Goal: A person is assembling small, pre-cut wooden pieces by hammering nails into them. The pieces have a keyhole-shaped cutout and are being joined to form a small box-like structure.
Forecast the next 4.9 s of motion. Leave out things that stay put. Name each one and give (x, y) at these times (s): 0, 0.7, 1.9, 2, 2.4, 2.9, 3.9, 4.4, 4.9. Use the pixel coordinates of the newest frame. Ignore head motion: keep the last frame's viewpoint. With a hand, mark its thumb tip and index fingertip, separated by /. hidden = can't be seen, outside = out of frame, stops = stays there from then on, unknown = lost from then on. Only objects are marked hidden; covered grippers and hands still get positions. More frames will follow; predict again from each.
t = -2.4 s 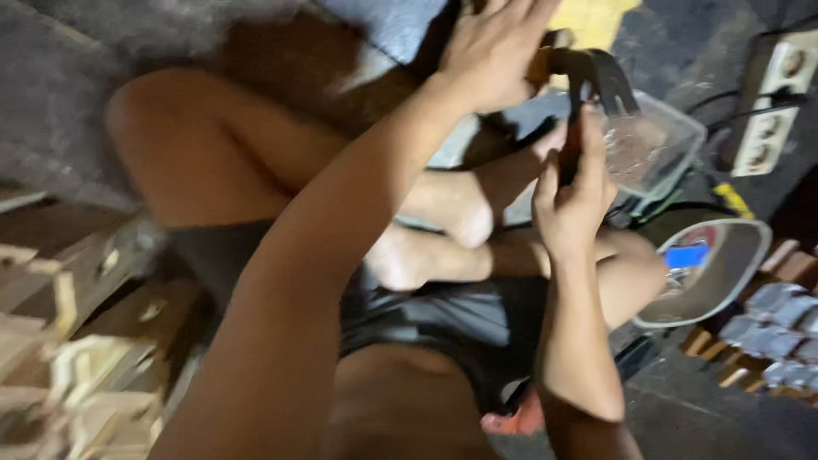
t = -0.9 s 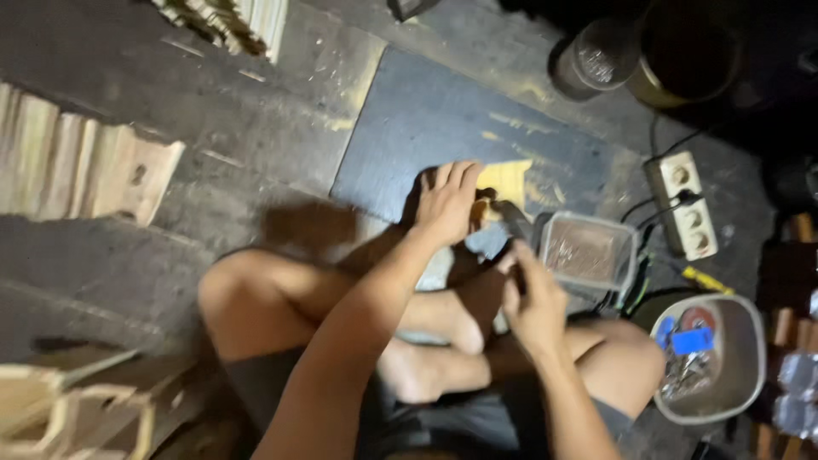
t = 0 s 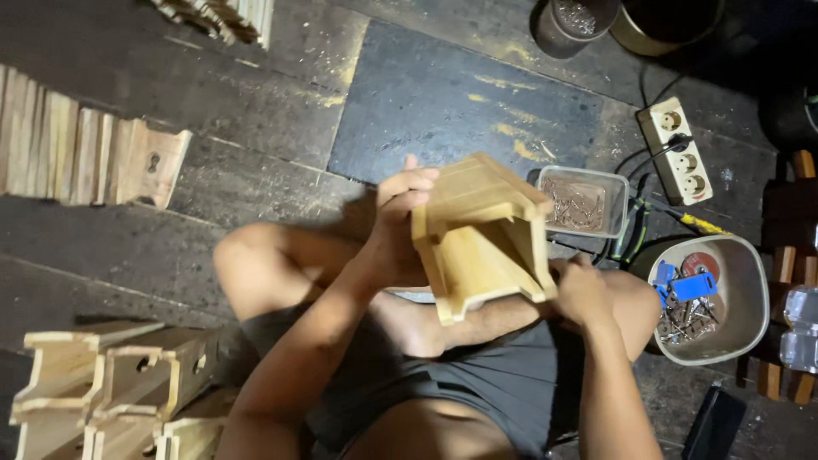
assembled wooden box: (483, 236) (536, 319) (495, 334) (489, 329) (489, 315) (472, 333) (244, 239) (130, 293) (139, 304)
left hand: (467, 249)/(427, 203) (511, 382)/(499, 241) (445, 433)/(417, 275) (442, 413)/(450, 322) (471, 374)/(488, 319) (465, 327)/(474, 276) (246, 280)/(242, 202) (145, 267)/(68, 278) (170, 324)/(146, 266)
right hand: (546, 289)/(548, 274) (556, 391)/(650, 266) (548, 385)/(590, 264) (532, 377)/(567, 254) (526, 348)/(558, 247) (532, 267)/(510, 236) (453, 285)/(464, 218) (445, 274)/(447, 242) (446, 281)/(448, 250)

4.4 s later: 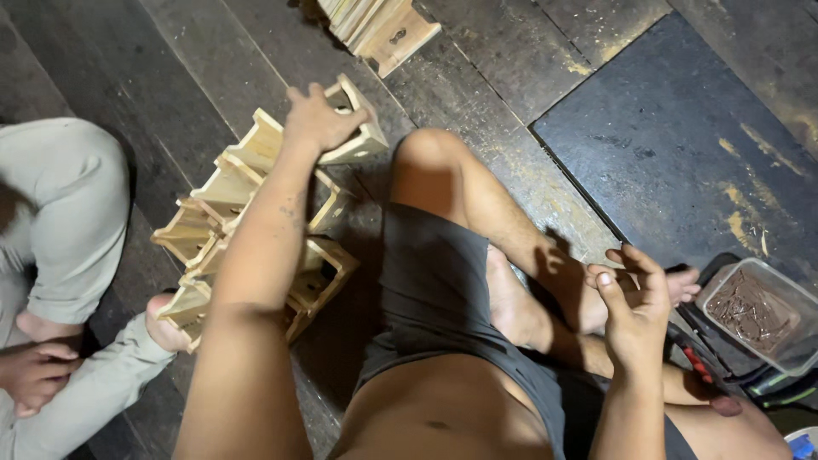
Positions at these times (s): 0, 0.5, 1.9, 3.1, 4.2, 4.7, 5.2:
assembled wooden box: (348, 123) (345, 135) (341, 225) (372, 250) (342, 231) stops
left hand: (375, 108)/(317, 84) (355, 165)/(365, 110) (342, 278)/(335, 199) (348, 240)/(410, 233) (347, 248)/(325, 192) (327, 230)/(305, 215) (344, 193)/(333, 156)
right hand: (603, 276)/(626, 251) (595, 284)/(616, 260) (605, 289)/(626, 273) (639, 326)/(667, 311) (670, 317)/(696, 311) (646, 337)/(694, 338) (676, 404)/(714, 364)

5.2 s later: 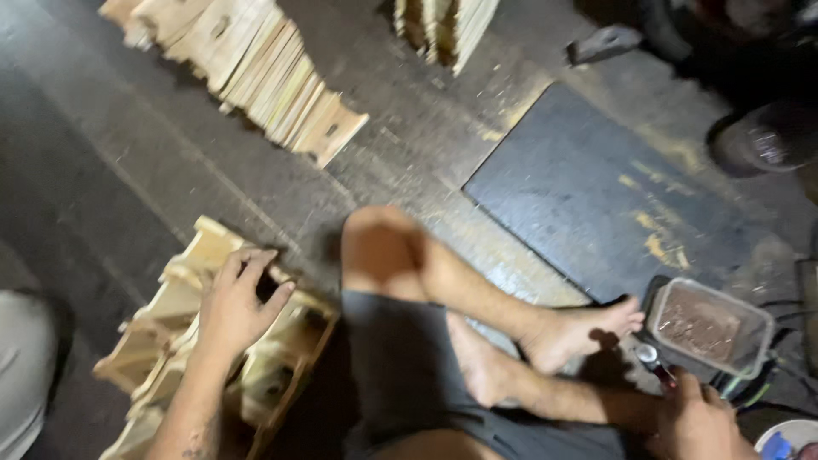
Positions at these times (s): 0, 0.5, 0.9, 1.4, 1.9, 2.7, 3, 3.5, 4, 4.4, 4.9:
claw hammer with red and black handle: (660, 368) (643, 231) (623, 219) (610, 207) (618, 212) (618, 212) (618, 212) (618, 212) (618, 212) (623, 203) (690, 206)
brownish wooden panel with keyhole: (331, 129) (331, 129) (339, 124) (341, 126) (204, 9) (233, 14) (395, 109) (458, 167) stops
pale wooden panel with keyhole: (224, 28) (224, 28) (224, 28) (224, 28) (230, 37) (241, 52) (396, 130) hidden hidden hidden hidden
yellow plain wooden panel: hidden outside outside outside outside outside outside outside outside (545, 149) (569, 199)
yellow plain wooden panel: hidden hidden hidden hidden hidden hidden hidden hidden hidden (562, 153) (586, 193)
left hand: (291, 287)/(275, 253) (379, 44)/outside (334, 148)/(332, 120) (335, 143)/(336, 119) (227, 46)/(210, 22) (258, 60)/outside (401, 147)/(408, 89) (462, 33)/(445, 23) outside (512, 177)/(510, 170) (506, 194)/(511, 169)
right hand: (656, 431)/(677, 382) (644, 239)/(653, 236) (625, 231)/(634, 229) (607, 223)/(621, 215) (584, 285)/(597, 271) (575, 288)/(582, 279) (570, 284)/(575, 274) (558, 294)/(567, 284) (562, 290)/(571, 281) (628, 219)/(633, 207) (599, 227)/(613, 177)

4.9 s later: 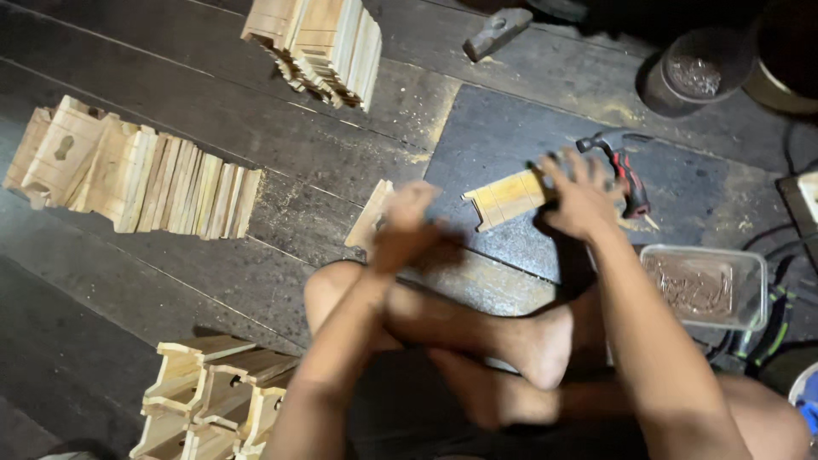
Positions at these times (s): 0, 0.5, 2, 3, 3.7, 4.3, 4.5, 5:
brownish wooden panel with keyhole: (373, 215) (415, 211) (546, 220) (561, 235) (569, 236) stops
yellow plain wooden panel: (509, 198) (534, 208) (549, 257) (550, 261) (567, 265) (564, 266) stops
left hand: (444, 216)/(440, 190) (424, 202)/(393, 160) (508, 231)/(533, 228) (523, 258)/(528, 238) (544, 245)/(555, 237) (545, 255)/(555, 241) (543, 251)/(554, 242) (537, 255)/(548, 245)
right hand: (547, 218)/(543, 163) (546, 234)/(543, 209) (564, 264)/(593, 242) (577, 269)/(597, 268) (573, 269)/(593, 267) (583, 270)/(596, 260) (582, 270)/(599, 266) (574, 270)/(595, 264)

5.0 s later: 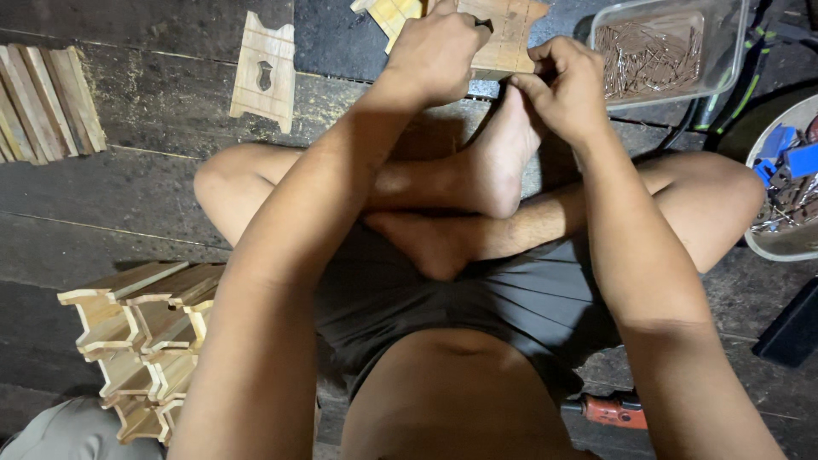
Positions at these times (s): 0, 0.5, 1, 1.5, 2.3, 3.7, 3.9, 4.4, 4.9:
claw hammer with red and black handle: hidden hidden hidden hidden hidden hidden hidden (574, 42) (579, 75)
right hand: (511, 77)/(535, 61) (622, 13)/(633, 1) (627, 68)/(627, 51) (632, 53)/(647, 58) (553, 45)/(569, 44) outside outside (575, 100)/(650, 25) (577, 127)/(629, 75)

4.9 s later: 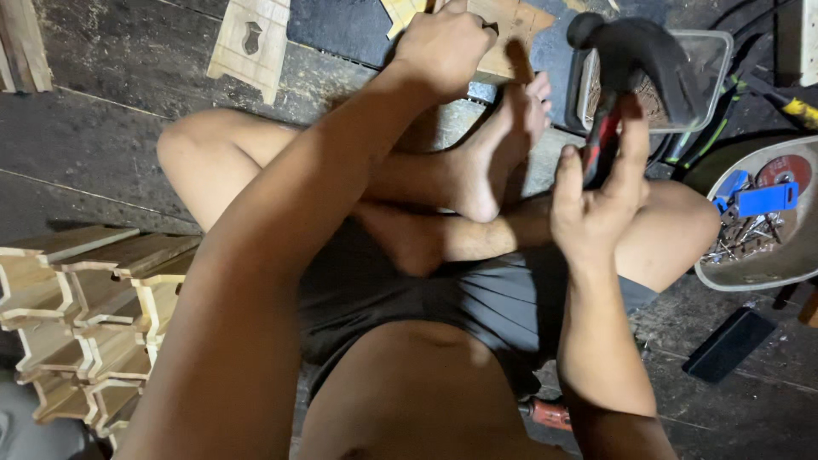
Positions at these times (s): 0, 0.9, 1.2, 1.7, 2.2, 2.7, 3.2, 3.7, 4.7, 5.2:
claw hammer with red and black handle: (613, 102) (564, 112) (558, 107) (544, 107) (548, 106) (560, 103) outside outside outside outside
brownish wooden panel with keyhole: (498, 31) (495, 31) (494, 27) (497, 30) (493, 25) (486, 24) (490, 32) (456, 27) (500, 30) (492, 32)
yellow plain wooden panel: hidden hidden hidden hidden hidden hidden (479, 74) (457, 77) (481, 75) (475, 76)
left hand: (458, 64)/(478, 53) (451, 62)/(479, 53) (449, 57)/(480, 48) (465, 56)/(482, 45) (461, 57)/(478, 46) (455, 56)/(472, 43) (439, 58)/(486, 36) (421, 71)/(415, 25) (442, 68)/(445, 55) (437, 72)/(436, 64)
right hand: (575, 147)/(633, 106) (541, 151)/(575, 111) (536, 147)/(567, 103) (529, 146)/(553, 103) (533, 144)/(558, 102) (535, 146)/(570, 107) (611, 18)/outside outside (651, 86)/(652, 89) (604, 98)/(613, 94)

